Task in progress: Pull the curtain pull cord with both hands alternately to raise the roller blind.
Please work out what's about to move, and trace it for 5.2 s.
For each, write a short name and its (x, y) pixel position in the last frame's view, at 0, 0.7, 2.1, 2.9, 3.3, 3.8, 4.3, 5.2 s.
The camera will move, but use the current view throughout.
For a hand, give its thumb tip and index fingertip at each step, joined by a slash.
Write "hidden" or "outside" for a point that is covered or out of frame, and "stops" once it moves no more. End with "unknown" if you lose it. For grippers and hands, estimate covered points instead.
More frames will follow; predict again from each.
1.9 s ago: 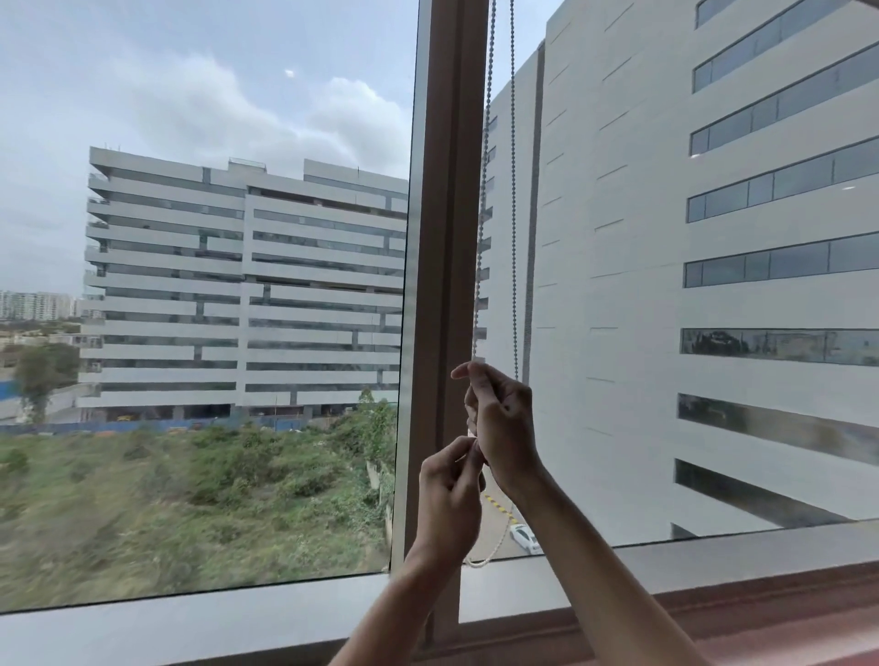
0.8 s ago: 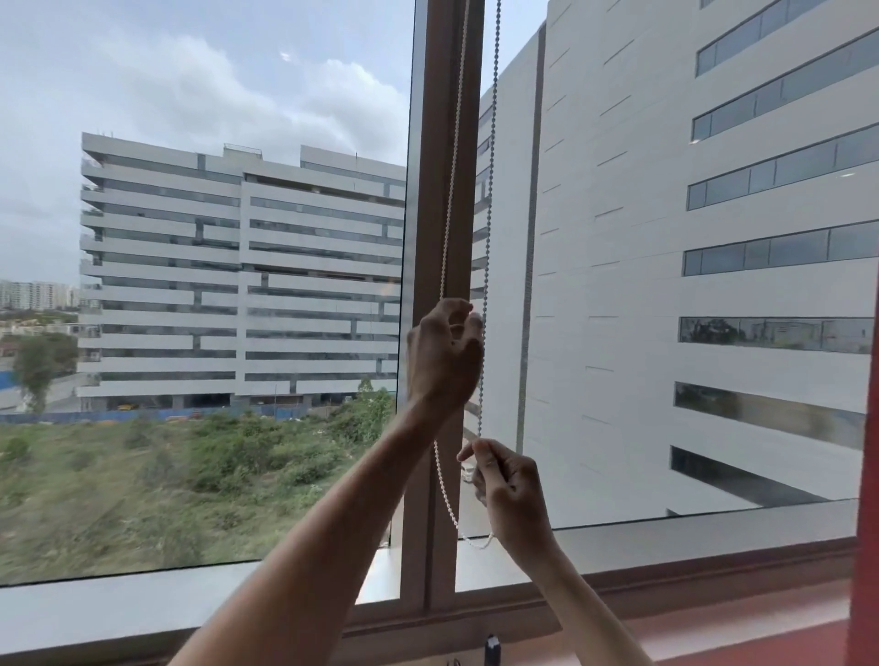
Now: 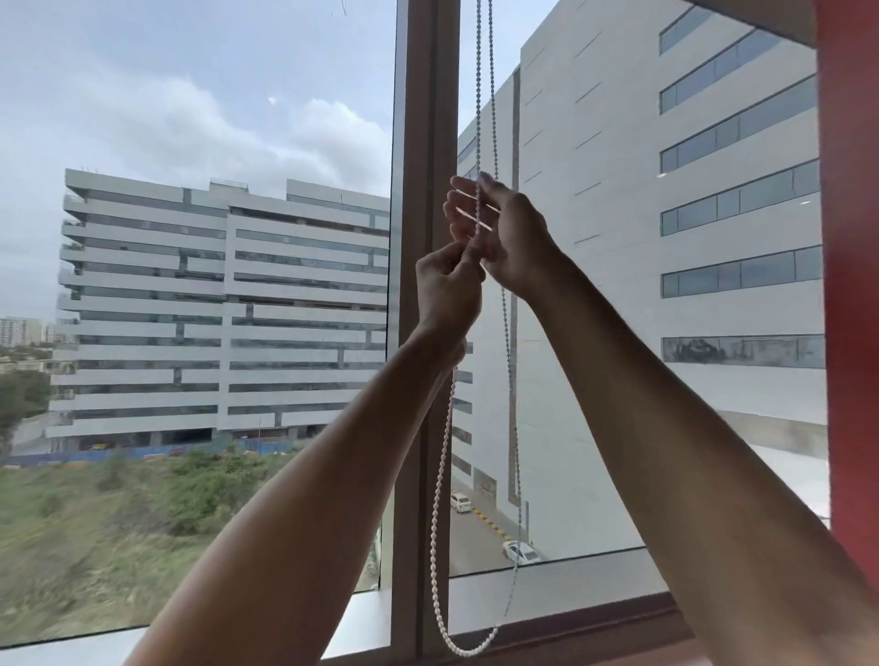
white beaded pull cord: (478, 309) (472, 309) (454, 342) (451, 298) (458, 304) (458, 307) (457, 324) (455, 331)
left hand: (477, 241)/(496, 261) (467, 254)/(476, 285) (472, 503)/(466, 528) (463, 228)/(481, 232) (468, 231)/(482, 252) (452, 245)/(467, 259) (453, 288)/(469, 307) (456, 392)/(464, 424)
right hand: (481, 180)/(452, 187) (466, 180)/(453, 182) (465, 432)/(449, 448) (486, 353)/(470, 355) (469, 171)/(450, 176) (460, 171)/(437, 175) (451, 228)/(434, 229) (458, 320)/(437, 330)

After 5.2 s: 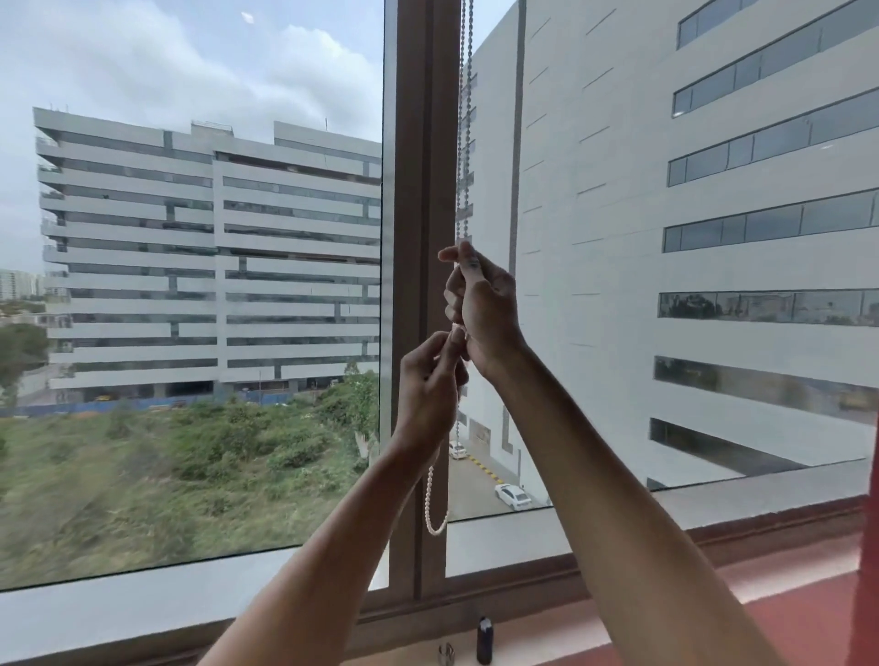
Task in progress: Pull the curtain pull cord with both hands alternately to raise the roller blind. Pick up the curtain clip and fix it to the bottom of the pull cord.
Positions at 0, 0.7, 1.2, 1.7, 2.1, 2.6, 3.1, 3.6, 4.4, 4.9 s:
white beaded pull cord: (459, 268) (449, 262) (463, 136) (472, 14) outside outside (418, 284) (411, 365) (393, 427) (402, 413)
small white cord clip: (446, 654) (446, 654) (446, 654) (446, 654) (446, 654) (446, 654) (446, 654) (446, 654) (439, 656) (429, 627)
left hand: (458, 338)/(467, 371) (471, 382)/(484, 402) (471, 160)/(478, 161) (469, 105)/(484, 134) (462, 137)/(490, 141) (463, 142)/(478, 144) (421, 417)/(424, 425) (408, 502)/(414, 505) (397, 529)/(407, 528) (387, 538)/(398, 546)
right hand: (462, 256)/(438, 266) (461, 270)/(440, 292) (456, 246)/(438, 286) (486, 44)/(465, 46) (477, 61)/(458, 68) (457, 80)/(446, 68) (424, 387)/(413, 379) (460, 558)/(450, 551) (430, 664)/(438, 647) (442, 650)/(442, 644)

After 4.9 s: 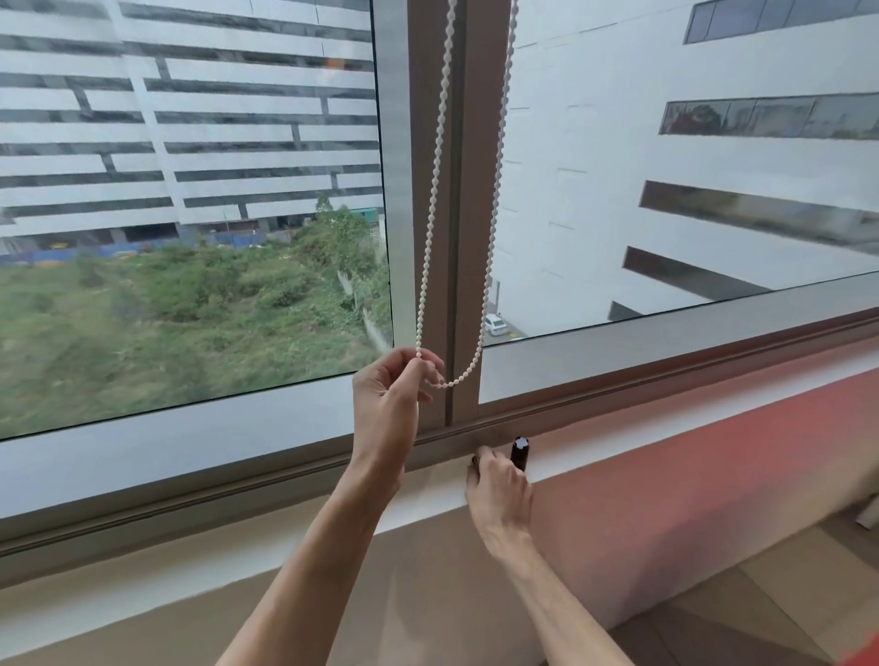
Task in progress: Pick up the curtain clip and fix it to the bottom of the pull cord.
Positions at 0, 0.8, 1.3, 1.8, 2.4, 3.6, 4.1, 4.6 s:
white beaded pull cord: (433, 206) (441, 214) (428, 210) (442, 204) (459, 207) (462, 203) (423, 208) (426, 220)
small white cord clip: (471, 452) (462, 406) (472, 400) (475, 400) (482, 388) (491, 380) (482, 385) (472, 386)
left hand: (424, 370)/(442, 379) (439, 384)/(446, 388) (453, 389)/(447, 389) (465, 397)/(462, 379) (479, 395)/(501, 368) (491, 394)/(493, 364) (477, 404)/(481, 375) (471, 405)/(477, 382)
right hand: (477, 464)/(476, 458) (453, 418)/(478, 390) (458, 412)/(522, 369) (467, 412)/(485, 390) (478, 414)/(488, 379) (487, 368)/(493, 358) (531, 372)/(527, 372) (510, 462)/(525, 448)

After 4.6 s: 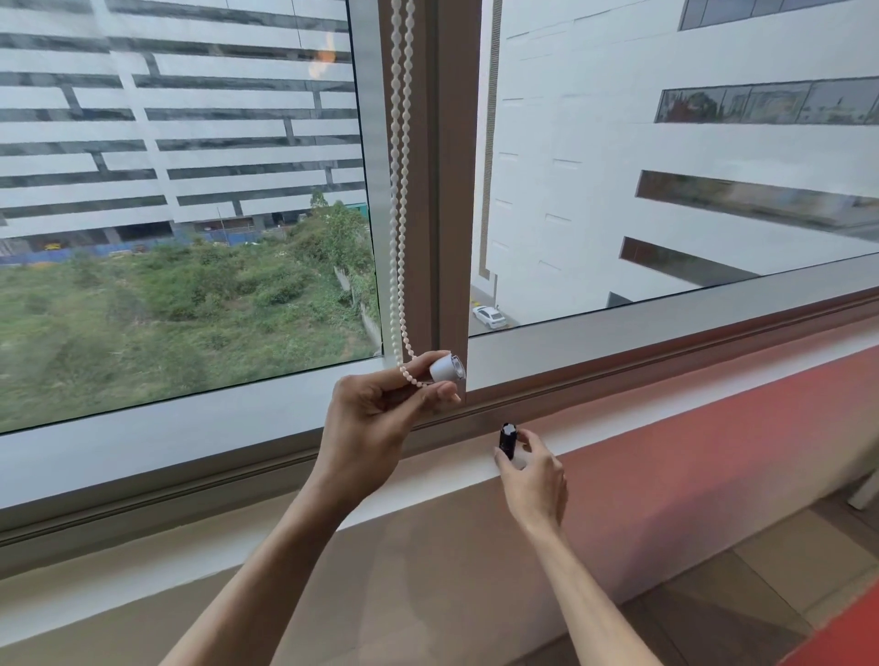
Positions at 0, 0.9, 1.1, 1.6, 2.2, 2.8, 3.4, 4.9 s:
white beaded pull cord: (400, 206) (404, 195) (403, 192) (400, 206) (392, 207) (376, 206) (374, 203) (407, 207)
small white cord clip: (448, 371) (454, 367) (456, 368) (465, 388) (465, 393) (459, 384) stops
black cylindrical cord weight: (507, 441) (517, 401) (511, 400) (518, 405) (515, 407) (517, 398) (514, 395) (516, 380)
left hand: (448, 390)/(455, 367) (452, 373)/(468, 380) (457, 374)/(472, 374) (464, 399)/(478, 382) (465, 410)/(475, 395) (459, 401)/(473, 381) (458, 395)/(472, 377) (456, 365)/(469, 395)
right hand: (498, 449)/(513, 435) (516, 408)/(501, 382) (512, 413)/(507, 394) (516, 410)/(508, 388) (518, 405)/(509, 386) (518, 419)/(520, 387) (519, 409)/(518, 382) (519, 401)/(520, 369)

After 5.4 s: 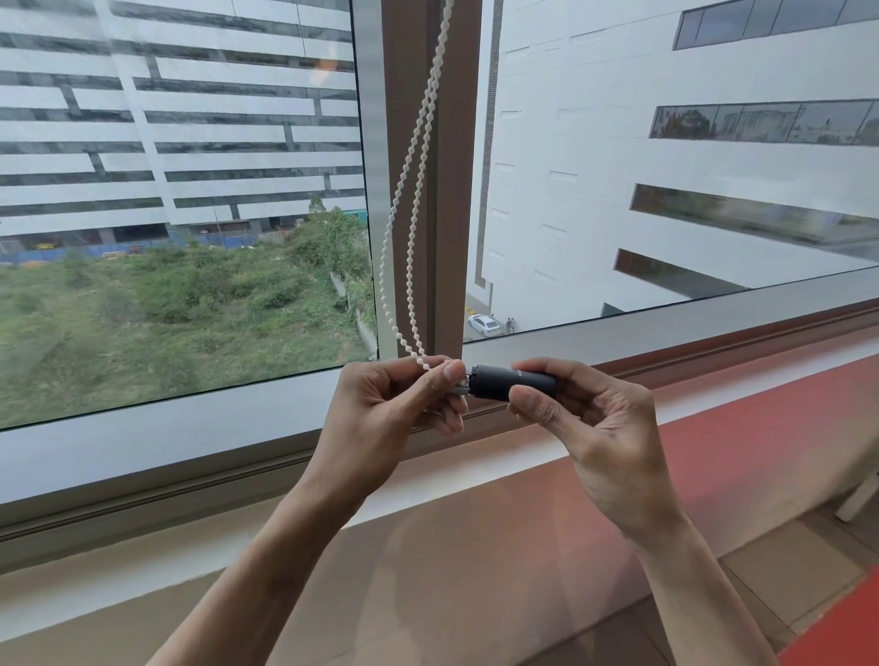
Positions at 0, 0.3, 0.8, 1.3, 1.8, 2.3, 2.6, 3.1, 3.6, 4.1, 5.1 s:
white beaded pull cord: (408, 206) (406, 206) (396, 207) (404, 202) (399, 203) (396, 201) (409, 201) (409, 203) (404, 201) (408, 196) (391, 193)
left hand: (457, 371)/(470, 386) (459, 367)/(471, 382) (461, 365)/(469, 393) (465, 368)/(472, 388) (461, 361)/(469, 390) (459, 357)/(468, 388) (461, 356)/(470, 389) (471, 358)/(477, 391) (473, 367)/(482, 391) (471, 369)/(486, 384) (463, 366)/(476, 376)
right hand: (518, 399)/(515, 372) (521, 389)/(512, 371) (523, 375)/(504, 380) (528, 360)/(504, 378) (508, 403)/(494, 385) (516, 389)/(499, 377) (512, 390)/(498, 374) (516, 385)/(503, 374) (521, 377)/(505, 385) (526, 357)/(505, 418) (500, 410)/(495, 384)

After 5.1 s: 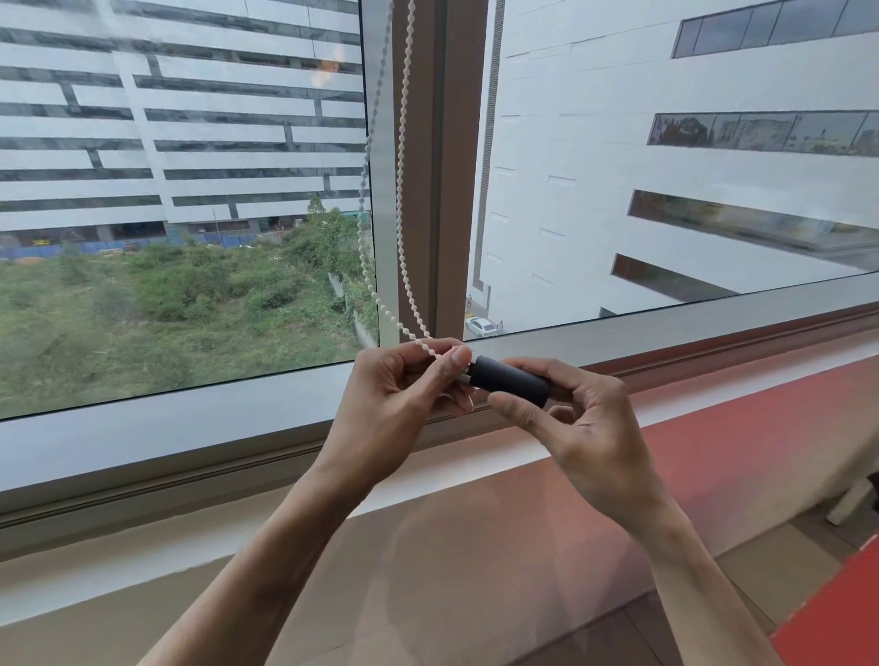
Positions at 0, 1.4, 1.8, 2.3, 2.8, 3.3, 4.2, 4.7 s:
white beaded pull cord: (397, 192) (527, 245) (527, 245) (535, 199) (492, 206) (471, 215) (460, 216) (446, 221)
small white cord clip: (464, 373) (522, 397) (522, 397) (524, 357) (528, 367) (537, 378) (517, 373) (512, 374)
black cylindrical cord weight: (510, 382) (497, 455) (536, 430) (579, 409) (558, 399) (568, 415) (573, 394) (566, 386)
left hand: (464, 357)/(476, 367) (523, 458)/(500, 417) (567, 361)/(500, 283) (532, 332)/(550, 349) (544, 335)/(566, 366) (530, 374)/(534, 386) (509, 363)/(520, 371) (509, 348)/(513, 386)
right hand: (499, 397)/(494, 374) (497, 471)/(497, 449) (529, 432)/(534, 409) (547, 402)/(554, 394) (524, 385)/(539, 345) (526, 398)/(533, 363) (555, 382)/(554, 385) (550, 379)/(547, 376)

